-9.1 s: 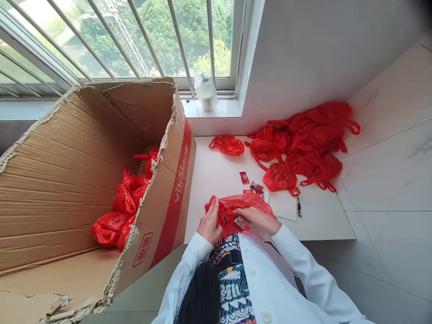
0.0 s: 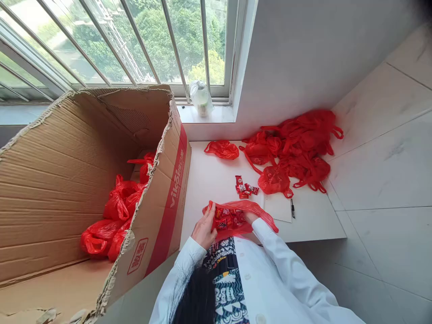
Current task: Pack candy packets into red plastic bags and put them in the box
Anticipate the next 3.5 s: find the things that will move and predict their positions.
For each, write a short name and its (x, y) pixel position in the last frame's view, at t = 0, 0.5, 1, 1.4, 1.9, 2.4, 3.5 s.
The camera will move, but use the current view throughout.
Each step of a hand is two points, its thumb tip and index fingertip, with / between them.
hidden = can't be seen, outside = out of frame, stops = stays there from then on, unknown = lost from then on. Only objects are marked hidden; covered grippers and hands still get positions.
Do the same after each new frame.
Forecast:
red plastic bag: (236, 217) (234, 216) (234, 217) (229, 218) (227, 214) (227, 213) (228, 217)
left hand: (210, 230)/(215, 202) (207, 231)/(216, 207) (204, 230)/(216, 207) (198, 235)/(193, 234) (224, 225)/(222, 210) unknown

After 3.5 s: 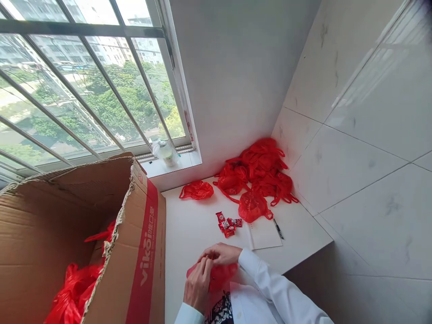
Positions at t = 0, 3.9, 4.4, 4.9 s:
red plastic bag: (216, 273) hidden (97, 253) (97, 253)
red plastic bag: hidden hidden (248, 236) (216, 261)

